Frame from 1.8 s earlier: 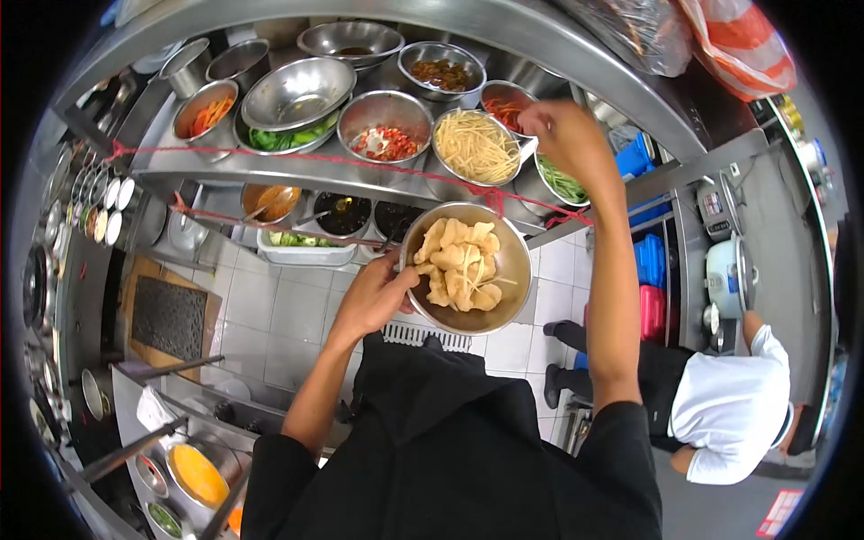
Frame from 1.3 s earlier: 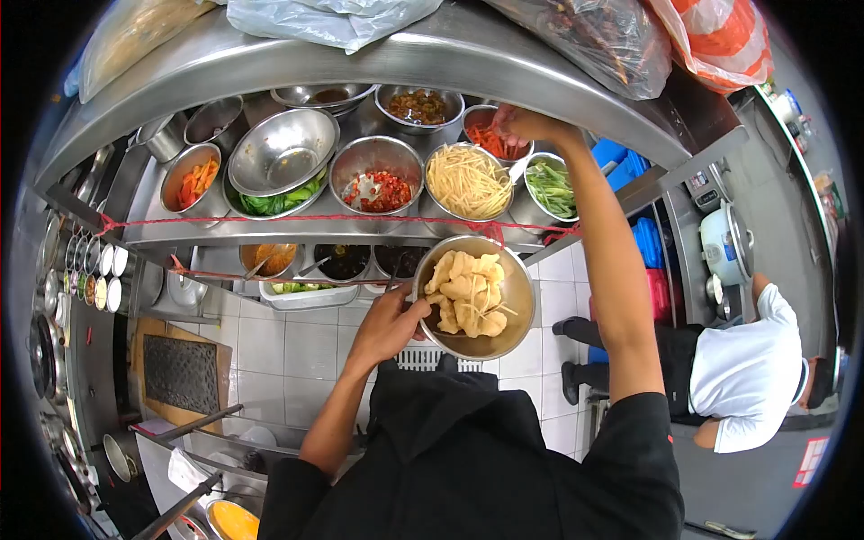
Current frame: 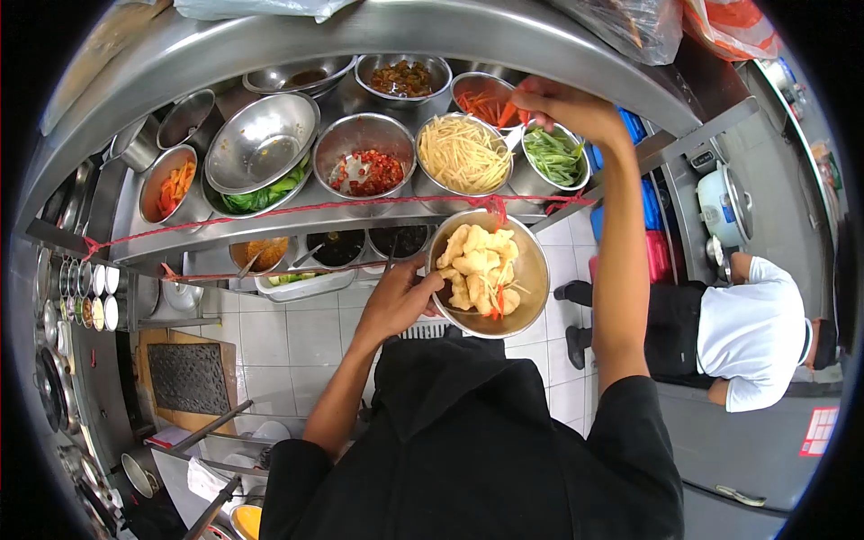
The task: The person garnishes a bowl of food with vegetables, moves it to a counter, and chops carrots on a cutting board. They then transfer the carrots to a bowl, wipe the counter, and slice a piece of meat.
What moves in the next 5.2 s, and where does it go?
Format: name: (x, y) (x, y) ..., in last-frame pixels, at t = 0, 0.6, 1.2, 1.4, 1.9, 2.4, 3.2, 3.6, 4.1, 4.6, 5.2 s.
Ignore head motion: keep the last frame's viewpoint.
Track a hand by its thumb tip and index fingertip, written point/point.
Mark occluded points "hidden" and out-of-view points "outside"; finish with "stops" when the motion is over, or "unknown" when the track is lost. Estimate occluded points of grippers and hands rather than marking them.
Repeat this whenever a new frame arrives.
steel bowl of fried food pieces: (487, 274) (511, 277) (504, 274) (495, 277) (446, 318) (457, 362) outside outside outside outside outside
first pinch of red chili strips: (497, 301) (516, 305) (511, 300) hidden hidden hidden hidden hidden hidden hidden hidden
second pinch of red chili strips: (512, 111) (514, 257) (505, 254) (500, 244) (444, 289) hidden hidden outside outside outside outside
bunch of green scallion pieces: hidden (541, 145) (554, 202) (498, 284) (444, 321) (456, 365) outside outside outside outside outside
left hand: (438, 273)/(442, 258) (463, 271)/(466, 257) (458, 272)/(464, 262) (453, 277)/(454, 260) (409, 333)/(408, 315) (444, 398)/(424, 382) outside outside outside outside outside
right hand: (516, 96)/(519, 98) (558, 146)/(555, 139) (580, 208)/(578, 204) (522, 271)/(516, 265) (495, 250)/(484, 249) (444, 209)/(445, 198) (442, 532)/(429, 527) outside outside outside (407, 524)/(406, 520)

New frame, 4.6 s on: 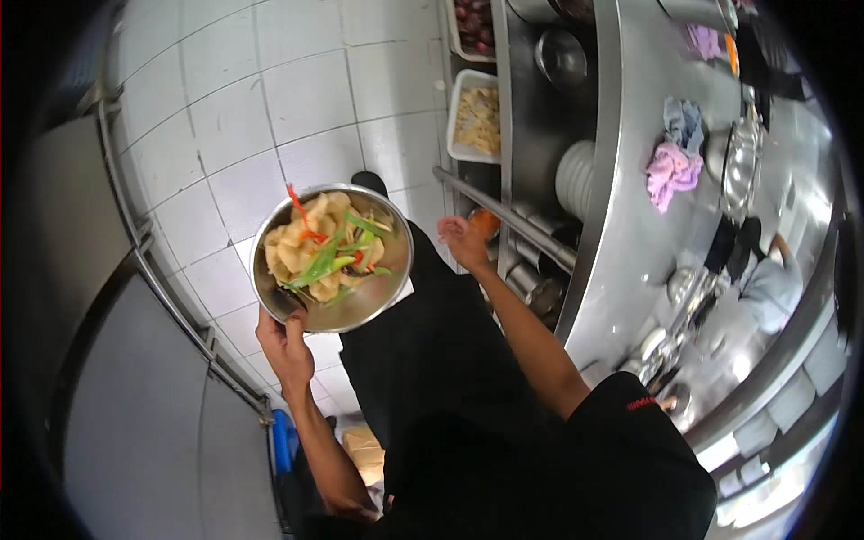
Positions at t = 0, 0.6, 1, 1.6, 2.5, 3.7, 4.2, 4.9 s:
steel bowl of fried food pieces: (332, 258) (299, 179) (343, 165) (449, 156) (707, 121) (707, 120) (694, 238) (708, 231)
second pinch of red chili strips: (304, 219) (286, 159) (338, 140) hidden hidden hidden hidden hidden
bunch of green scallion pieces: (327, 258) (294, 182) (335, 167) (425, 147) hidden hidden hidden hidden
pinch of dried dark chilies: (356, 270) (308, 196) (348, 183) hidden hidden hidden hidden hidden
pinch of carrot slices: hidden hidden (487, 250) (430, 169) (661, 169) (654, 163) (646, 256) hidden
left hand: (294, 307)/(292, 288) (266, 198)/(268, 191) (307, 175)/(311, 167) (387, 147)/(392, 116) (710, 44)/(699, 47) unknown
right hand: (442, 223)/(440, 216) (482, 229)/(481, 232) (505, 236)/(503, 232) (510, 166)/(502, 149) (716, 143)/(707, 151) (712, 140)/(704, 134) (687, 257)/(684, 252) (709, 230)/(694, 228)

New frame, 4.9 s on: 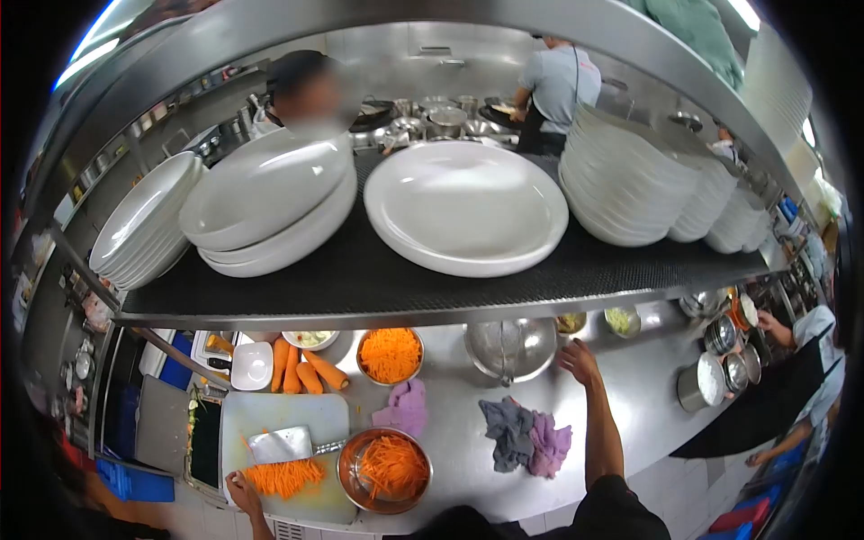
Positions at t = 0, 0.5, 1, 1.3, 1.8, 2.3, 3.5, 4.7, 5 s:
steel bowl of fried food pieces: (571, 323) (577, 336) (583, 348) (640, 369) (667, 293) stops
pinch of carrot slices: hidden hidden (576, 341) (640, 361) (670, 289) stops
white oval plate: (466, 207) (466, 207) (466, 207) (466, 207) (466, 207) (466, 207) (423, 199) (594, 290) (588, 285)
left hand: (237, 468)/(236, 471) (238, 465)/(237, 469) (241, 466)/(232, 460) (234, 462)/(234, 466) (223, 474)/(224, 478) (284, 462)/(267, 438) (517, 261)/(511, 235) (635, 325)/(633, 321) (702, 230)/(689, 196)
right hand: (573, 337)/(571, 336) (564, 310)/(561, 309) (601, 363)/(599, 367) (646, 381)/(646, 384) (564, 422)/(564, 404) (540, 443)/(539, 435) (610, 338)/(605, 334) (651, 411)/(647, 409) (657, 340)/(654, 340)

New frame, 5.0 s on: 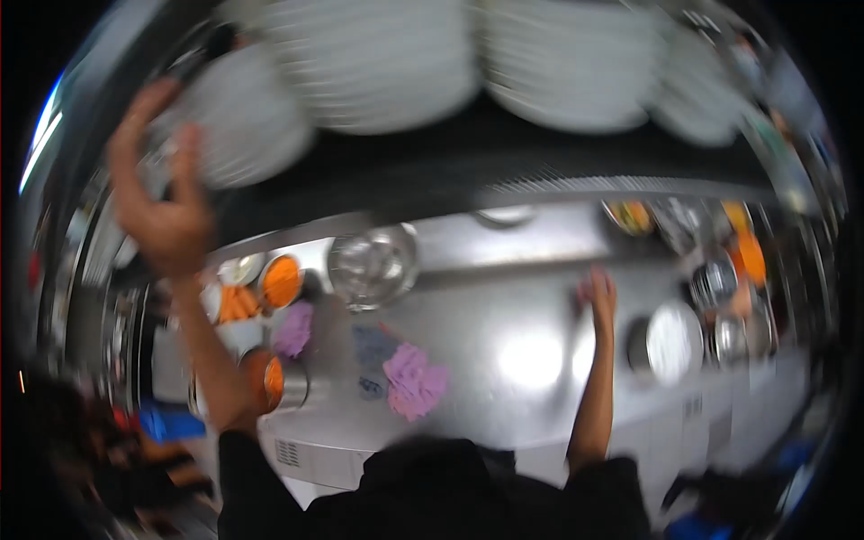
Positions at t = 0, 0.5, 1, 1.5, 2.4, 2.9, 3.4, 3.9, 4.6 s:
steel bowl of fried food pieces: (629, 216) (628, 218) (621, 258) (617, 227) (612, 204) stops
pinch of carrot slices: (632, 210) (635, 219) (632, 255) hidden hidden hidden hidden hidden hidden
pale food slice: hidden hidden hidden hidden hidden hidden (254, 253) (244, 247) (114, 355)
left hand: (197, 162)/(179, 135) (65, 234)/(66, 208) (572, 322)/(569, 315) (481, 367)/(490, 356) (185, 395)/(183, 393) (191, 375)/(194, 376) stops
right hand: (591, 273)/(592, 272) (630, 230)/(623, 231) (630, 282)/(630, 288) (614, 245)/(612, 241) (225, 318)/(230, 315) (243, 256)/(246, 254) (249, 252)/(254, 245) (240, 248)/(247, 244) (110, 360)/(117, 358)

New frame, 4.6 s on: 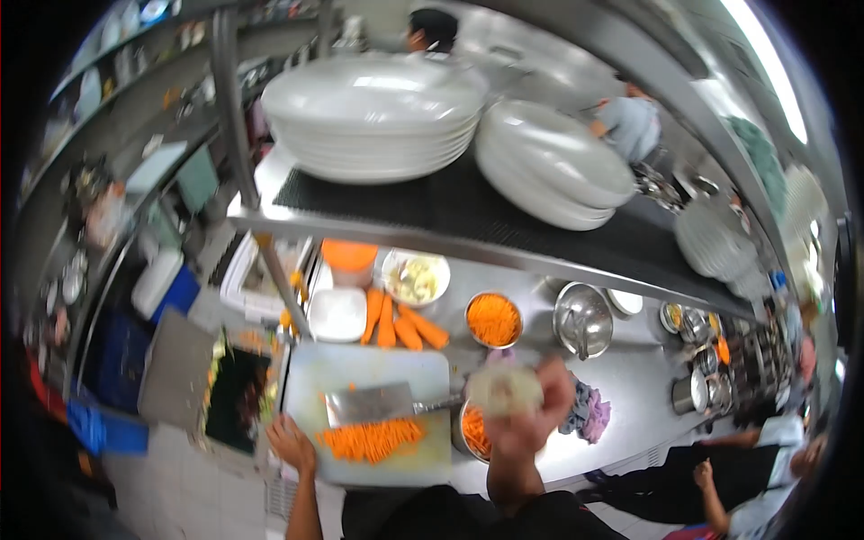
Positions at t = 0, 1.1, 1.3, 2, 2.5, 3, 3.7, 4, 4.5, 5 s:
steel cleaver: (370, 404) (370, 404) (370, 404) (370, 404) (364, 407) (376, 435) (418, 460) (404, 463) (380, 470) (384, 471)
left hand: (286, 415)/(281, 414) (284, 414)/(274, 413) (283, 414)/(275, 413) (297, 389)/(300, 379) (333, 427)/(344, 410) (343, 416)/(353, 395) (373, 427)/(361, 399) (391, 449)/(393, 419) (394, 457)/(398, 432) (395, 453)/(399, 432)
right hand: (513, 404)/(520, 397) (662, 417)/(663, 411) (672, 446)/(672, 444) (428, 405)/(417, 384) (416, 417)/(410, 399) (441, 479)/(441, 466) (425, 487)/(431, 491) (409, 491)/(414, 497) (385, 490)/(387, 496) (386, 492)/(384, 503)

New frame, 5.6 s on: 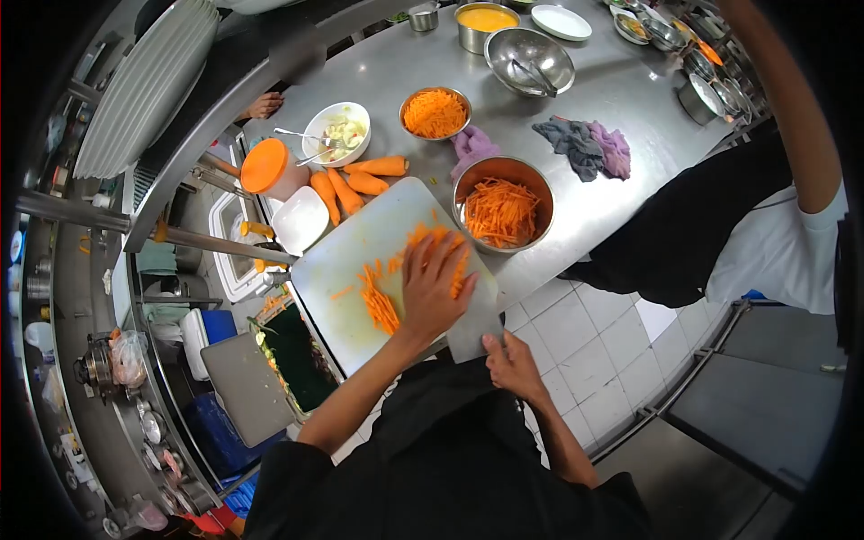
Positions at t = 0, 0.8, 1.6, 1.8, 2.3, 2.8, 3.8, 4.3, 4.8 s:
steel cleaver: (473, 319) (530, 248) (476, 266) (451, 253) (405, 290) (428, 263) (434, 253) (433, 285) (429, 286)
heap of julienned carrot: (439, 261) (503, 218) (507, 202) stops
small bunch of carrot strips: (379, 304) (379, 304) (379, 304) (379, 305) (380, 307) (378, 307) (391, 318) stops
left hand: (470, 270)/(463, 240) (498, 186)/(503, 176) (361, 230)/(354, 217) (349, 284)/(330, 274) (330, 266)/(331, 251) (363, 275)/(369, 265) (401, 273)/(404, 272) stops
right hand: (485, 333)/(484, 344) (545, 288)/(542, 299) (495, 315)/(499, 315) (476, 287)/(476, 274) (448, 328)/(437, 306) (456, 300)/(456, 287) (458, 293)/(465, 278) (466, 320)/(470, 310) (458, 323)/(464, 311)

